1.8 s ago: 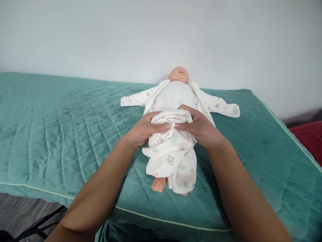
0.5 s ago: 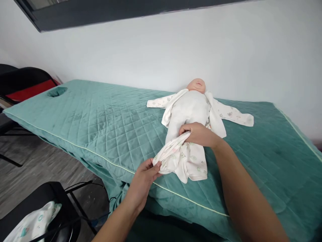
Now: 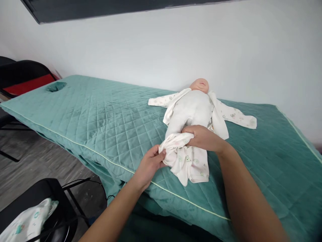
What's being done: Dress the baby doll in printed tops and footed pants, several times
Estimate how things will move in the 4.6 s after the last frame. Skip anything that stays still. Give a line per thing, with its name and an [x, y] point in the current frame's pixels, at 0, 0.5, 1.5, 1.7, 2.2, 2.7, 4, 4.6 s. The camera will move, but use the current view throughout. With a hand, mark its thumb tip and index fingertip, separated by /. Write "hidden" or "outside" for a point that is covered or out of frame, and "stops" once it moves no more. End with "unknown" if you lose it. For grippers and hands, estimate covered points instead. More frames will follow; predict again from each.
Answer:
white printed baby pants: [184, 156] [178, 151] [180, 146] [181, 146] [182, 146] [183, 141] [184, 151] [184, 151]
left hand: [169, 147]/[168, 153] [165, 126]/[168, 125] [167, 123]/[166, 121] [166, 139]/[167, 145] [171, 143]/[169, 149] [167, 132]/[167, 134] [172, 99]/[167, 101] [164, 102]/[166, 101]
right hand: [183, 142]/[185, 142] [179, 139]/[176, 134] [184, 129]/[185, 128] [184, 129]/[185, 128] [185, 128]/[187, 127] [189, 122]/[192, 123] [227, 119]/[232, 117] [217, 124]/[212, 122]

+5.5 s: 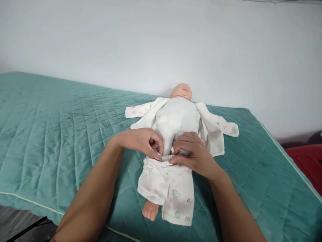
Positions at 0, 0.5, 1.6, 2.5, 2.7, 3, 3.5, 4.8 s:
white printed baby pants: [168, 183] [168, 177] [171, 161] [170, 162] [170, 162] [171, 161] [174, 161] [176, 161]
left hand: [161, 160]/[160, 156] [165, 145]/[160, 144] [160, 126]/[156, 125] [162, 129]/[164, 127] [163, 128]/[164, 126] [161, 126]/[163, 124] [162, 129]/[166, 128] [164, 121]/[166, 120]
right hand: [167, 158]/[178, 157] [175, 156]/[183, 156] [192, 129]/[196, 127] [188, 141]/[194, 140] [191, 145]/[196, 145] [195, 140]/[199, 142] [195, 132]/[197, 133] [192, 134]/[194, 129]

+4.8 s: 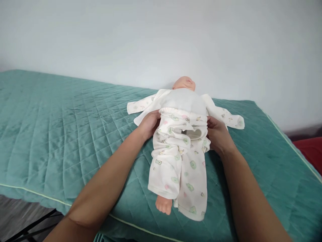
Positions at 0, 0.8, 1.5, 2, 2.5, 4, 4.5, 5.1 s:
white printed baby pants: [180, 155] [180, 152] [180, 155] [179, 153] [180, 147] [180, 149] [179, 146] [183, 148]
left hand: [168, 114]/[169, 113] [162, 112]/[164, 108] [173, 118]/[172, 115] [172, 111]/[166, 112] [172, 98]/[167, 103] [164, 116]/[168, 118] [168, 118]/[171, 116] [165, 116]/[170, 115]
right hand: [196, 127]/[199, 122] [200, 125]/[202, 121] [195, 125]/[200, 121] [195, 119]/[198, 122] [194, 104]/[196, 108] [198, 116]/[194, 116] [200, 116]/[199, 112] [201, 120]/[198, 113]

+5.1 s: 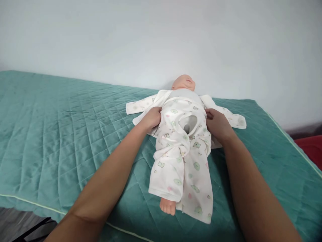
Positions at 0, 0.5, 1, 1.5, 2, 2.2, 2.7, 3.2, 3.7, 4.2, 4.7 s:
white printed baby pants: [184, 149] [184, 149] [184, 150] [182, 151] [182, 153] [182, 153] [182, 153] [182, 153] [181, 156] [181, 155] [181, 144]
left hand: [165, 116]/[170, 115] [175, 115]/[176, 113] [174, 107]/[177, 109] [173, 104]/[176, 108] stops
right hand: [202, 120]/[198, 113] [195, 123]/[193, 117] [198, 117]/[195, 109] [196, 118]/[194, 111] [194, 119]/[191, 113] [194, 119]/[192, 114] [197, 113]/[195, 113] [203, 111]/[202, 108] [197, 110]/[198, 111] [195, 106]/[201, 114] [192, 95]/[198, 104]

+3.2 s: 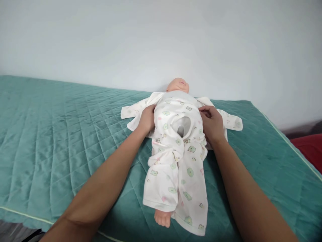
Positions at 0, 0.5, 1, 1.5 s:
white printed baby pants: [179, 156] [178, 160] [178, 158] [178, 147]
left hand: [158, 110]/[162, 111] [169, 105]/[168, 104] [172, 103]/[164, 105] [168, 95]/[165, 95]
right hand: [198, 113]/[198, 111] [192, 113]/[194, 113] [190, 108]/[197, 116] [187, 98]/[193, 106]

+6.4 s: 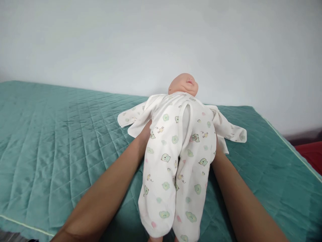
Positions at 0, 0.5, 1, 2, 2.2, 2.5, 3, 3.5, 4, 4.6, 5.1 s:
white printed baby pants: hidden [180, 151] [177, 152] [181, 175] [180, 170] [177, 160] [178, 177] [177, 161] [177, 163] [179, 150] [180, 150]
baby doll: hidden [181, 122] [180, 139] [180, 144] [180, 144] [180, 144] [180, 144] [180, 144] [180, 143] [181, 133] [182, 132]

